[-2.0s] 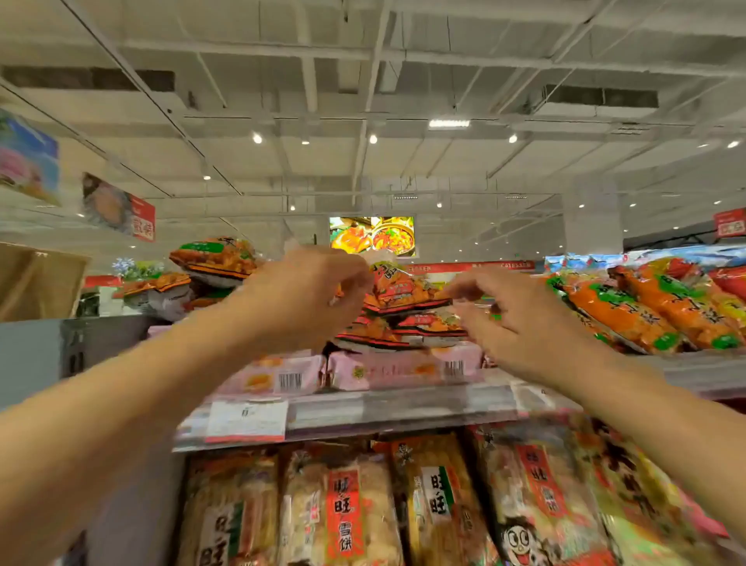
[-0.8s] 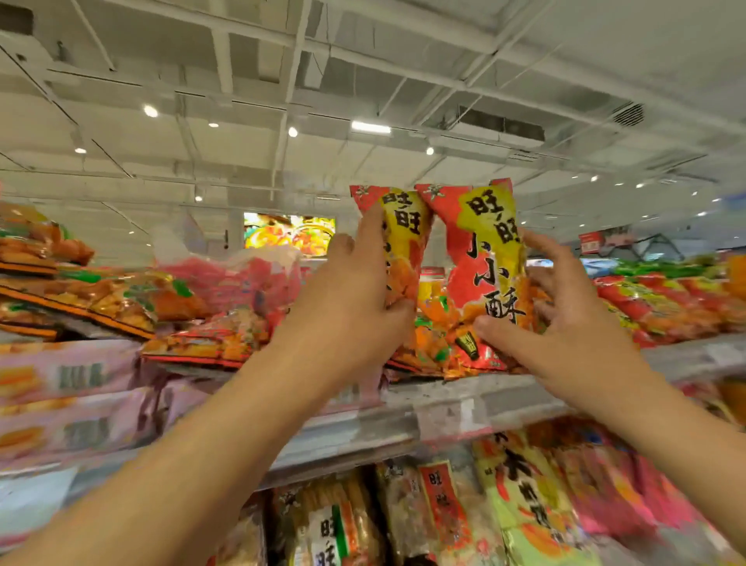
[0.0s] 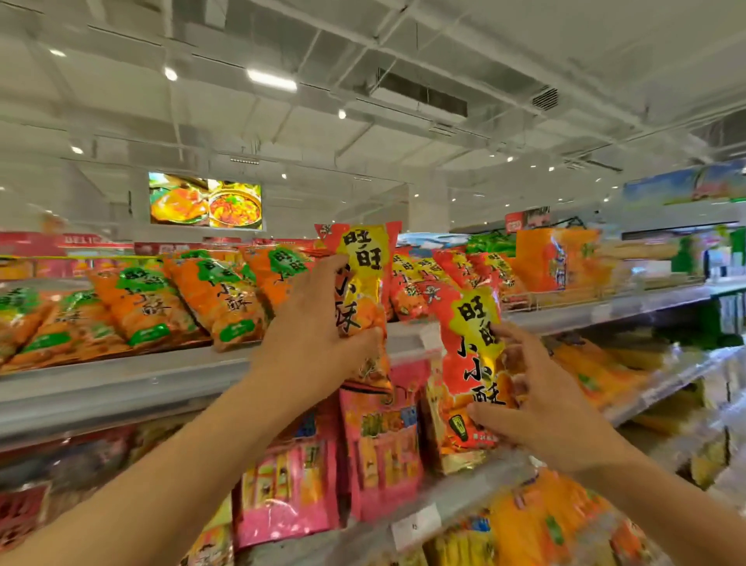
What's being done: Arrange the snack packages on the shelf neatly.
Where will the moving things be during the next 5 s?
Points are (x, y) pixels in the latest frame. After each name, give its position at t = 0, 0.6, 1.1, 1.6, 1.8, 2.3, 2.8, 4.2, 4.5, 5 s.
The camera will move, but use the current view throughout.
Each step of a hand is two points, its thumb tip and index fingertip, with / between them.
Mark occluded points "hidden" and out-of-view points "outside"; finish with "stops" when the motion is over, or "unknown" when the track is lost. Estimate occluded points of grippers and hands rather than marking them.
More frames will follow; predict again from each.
red and yellow snack bag: (359, 303) (455, 251) (475, 274) (495, 280) stops
red and yellow snack bag: (472, 362) (501, 246) (476, 270) (487, 275) (496, 272) stops
red and yellow snack bag: outside outside outside outside outside outside outside outside outside (379, 309)
red and yellow snack bag: outside outside outside outside outside outside outside outside (98, 293) (468, 334)
left hand: (383, 328)/(353, 248) (463, 260)/(440, 218) (471, 282)/(440, 248) (478, 295)/(448, 258) (473, 287)/(445, 259) (145, 432)/(145, 435) unknown
right hand: (463, 409)/(488, 320) (492, 272)/(512, 227) (477, 291)/(473, 252) (481, 290)/(483, 254) (483, 285)/(479, 251) (212, 395)/(175, 351) outside outside outside/(88, 264) (453, 359)/(484, 310)

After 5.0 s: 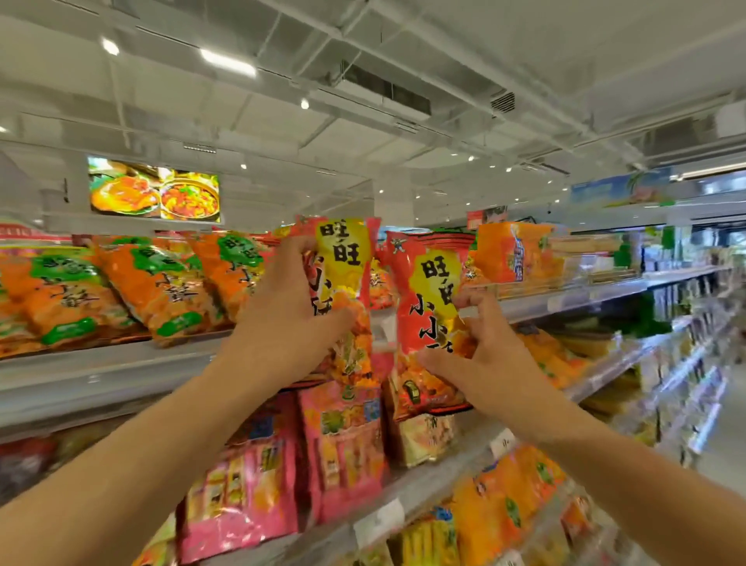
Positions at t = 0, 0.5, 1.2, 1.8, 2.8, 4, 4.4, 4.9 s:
red and yellow snack bag: (338, 298) (336, 246) (361, 271) (369, 271) hidden hidden hidden hidden
red and yellow snack bag: (431, 323) (392, 236) (399, 269) (402, 269) hidden hidden hidden hidden
left hand: (355, 303)/(324, 241) (354, 249)/(321, 199) (370, 277)/(339, 239) (373, 287)/(353, 257) unknown
right hand: (416, 349)/(447, 298) (385, 253)/(400, 225) (391, 277)/(395, 253) (397, 294)/(389, 274) outside unknown

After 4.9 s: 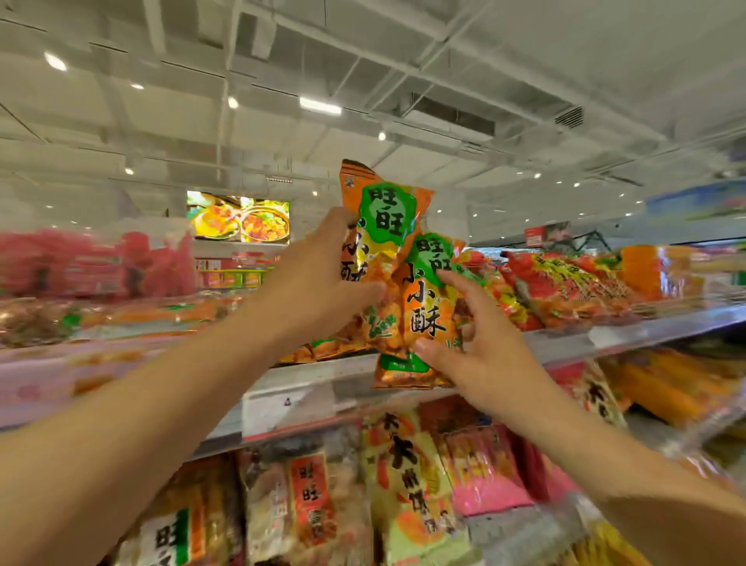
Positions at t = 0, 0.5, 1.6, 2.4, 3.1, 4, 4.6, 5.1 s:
orange and green snack bag: (379, 245) (470, 267) (460, 297) stops
orange and green snack bag: (422, 309) (523, 262) (503, 292) stops
orange and green snack bag: outside outside outside outside outside outside outside (153, 264)
orange and green snack bag: hidden hidden hidden hidden outside outside outside (243, 262)
left hand: (384, 284)/(366, 216) (487, 289)/(456, 250) (492, 321)/(447, 272) (280, 428)/(252, 385) outside outside outside (201, 270)/(178, 236)
right hand: (410, 346)/(430, 271) (522, 296)/(533, 250) (509, 312)/(505, 274) (351, 417)/(322, 343) outside outside outside (200, 323)/(278, 210)

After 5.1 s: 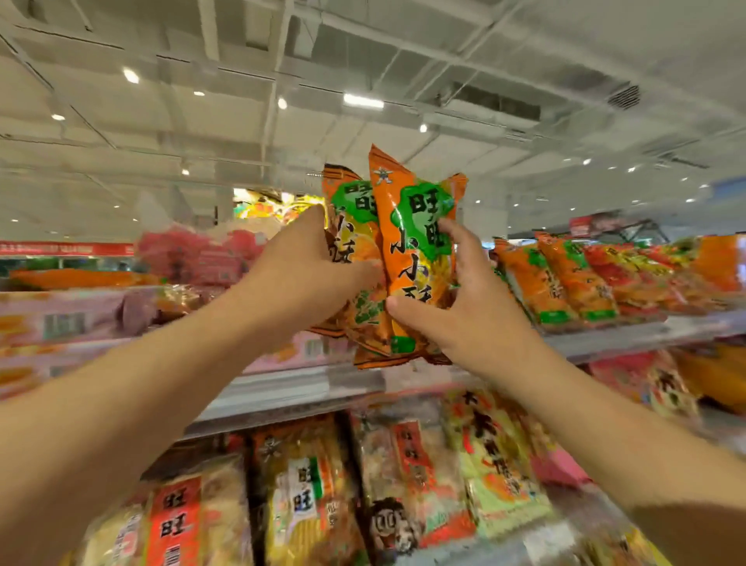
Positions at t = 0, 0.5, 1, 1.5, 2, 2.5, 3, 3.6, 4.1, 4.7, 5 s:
orange and green snack bag: (353, 257) (497, 260) (448, 302) (458, 292) (459, 295) (460, 301) stops
orange and green snack bag: (416, 254) (535, 257) (486, 285) (489, 288) stops
left hand: (383, 261)/(367, 236) (499, 263)/(495, 227) (459, 286)/(425, 259) (486, 304)/(440, 269) (489, 309)/(441, 270) (469, 352)/(444, 325) (467, 357)/(439, 329) (440, 533)/(384, 488) (430, 520)/(369, 476) (552, 498)/(505, 463) (555, 490)/(518, 461)
right hand: (390, 300)/(431, 214) (527, 289)/(545, 225) (485, 288)/(491, 256) (496, 294)/(495, 261) (498, 305)/(489, 272) (520, 364)/(499, 333) (522, 384)/(511, 342) (524, 495)/(526, 462) (515, 490)/(530, 481) (616, 463)/(607, 446) (641, 458)/(638, 443)

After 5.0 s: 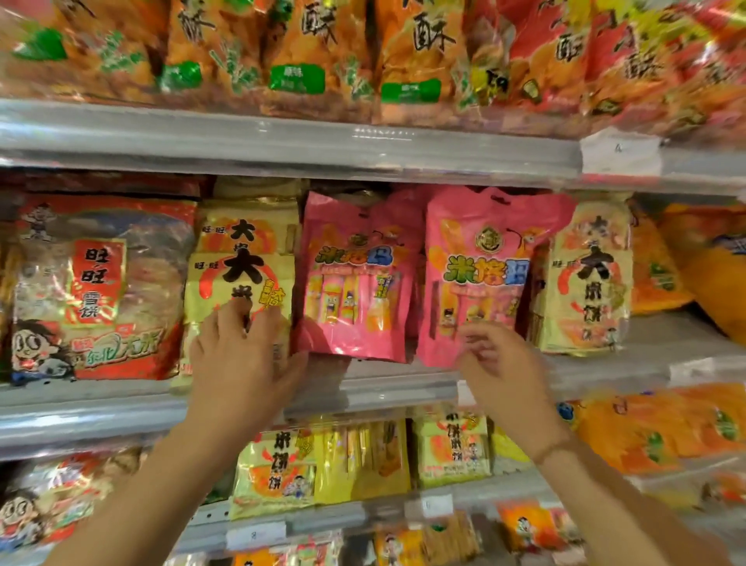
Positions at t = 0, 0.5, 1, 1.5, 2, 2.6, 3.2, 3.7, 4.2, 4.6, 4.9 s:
pink rice roll bag: (356, 278) (356, 278) (366, 273) (369, 273) (330, 273) (145, 314) (119, 383) (572, 377) (669, 289) (603, 273) (592, 273)
pale yellow rice cracker pack: (586, 277) (585, 278) (591, 276) (592, 275) (640, 339) (359, 310) (358, 282) (338, 293) stops
left hand: (301, 359)/(271, 318) (357, 340)/(325, 298) (400, 326)/(316, 280) (397, 329)/(317, 275) (348, 318)/(298, 283) (169, 391)/(118, 334) (142, 484)/(83, 406) (579, 465)/(491, 390) (674, 353)/(613, 301) (575, 320)/(547, 284) (564, 323)/(531, 284)
right hand: (456, 352)/(452, 332) (572, 312)/(611, 293) (579, 311)/(596, 298) (583, 302)/(612, 291) (640, 392)/(636, 376) (347, 366)/(399, 327) (367, 317)/(391, 313) (619, 386)/(564, 358) (666, 339)/(675, 307) (603, 330)/(615, 291) (597, 332)/(593, 295)

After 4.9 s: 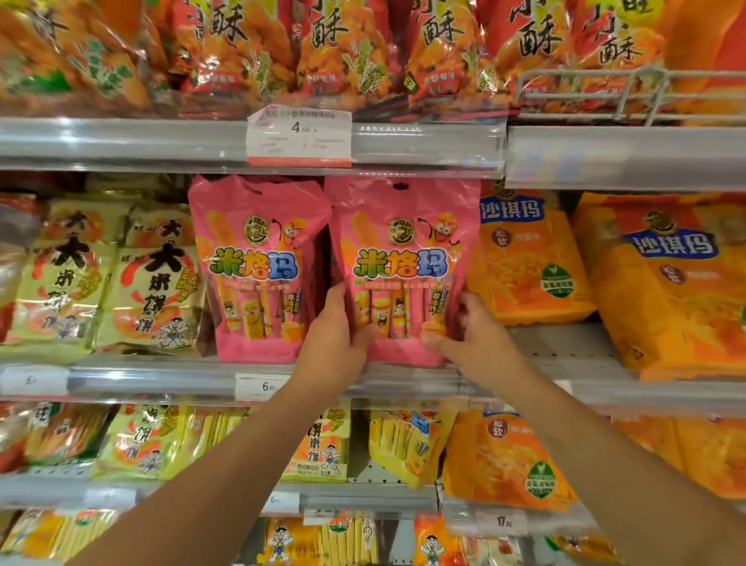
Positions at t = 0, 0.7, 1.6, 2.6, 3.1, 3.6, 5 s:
pink rice roll bag: (400, 271) (377, 274) hidden hidden hidden hidden hidden
left hand: (375, 324)/(349, 281) (133, 465)/(146, 402) outside outside outside outside outside
right hand: (417, 337)/(439, 296) (197, 411)/(179, 401) outside outside outside outside outside

